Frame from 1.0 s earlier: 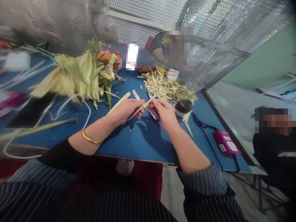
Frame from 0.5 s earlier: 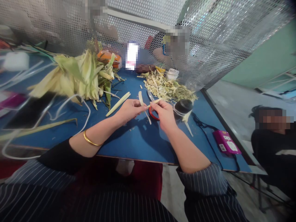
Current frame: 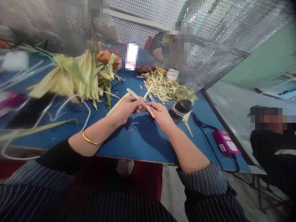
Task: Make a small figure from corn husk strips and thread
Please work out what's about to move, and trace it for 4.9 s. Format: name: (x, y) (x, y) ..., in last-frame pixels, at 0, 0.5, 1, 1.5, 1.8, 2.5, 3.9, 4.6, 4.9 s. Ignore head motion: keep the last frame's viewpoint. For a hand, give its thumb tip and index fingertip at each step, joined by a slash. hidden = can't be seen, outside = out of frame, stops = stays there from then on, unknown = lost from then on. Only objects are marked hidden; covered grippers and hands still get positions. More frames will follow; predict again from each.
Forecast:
left hand: (147, 101)/(146, 104) (145, 101)/(146, 102) (142, 96)/(146, 99) (144, 101)/(146, 101) (144, 103)/(144, 100) (148, 107)/(150, 106) (145, 101)/(146, 101) (140, 93)/(146, 95) (146, 100)/(151, 96)
right hand: (146, 105)/(144, 107) (149, 108)/(147, 111) (147, 108)/(145, 103) (149, 107)/(148, 109) (146, 108)/(145, 112) (147, 106)/(144, 108) (149, 103)/(148, 109) (150, 103)/(149, 104) (145, 107)/(147, 113)

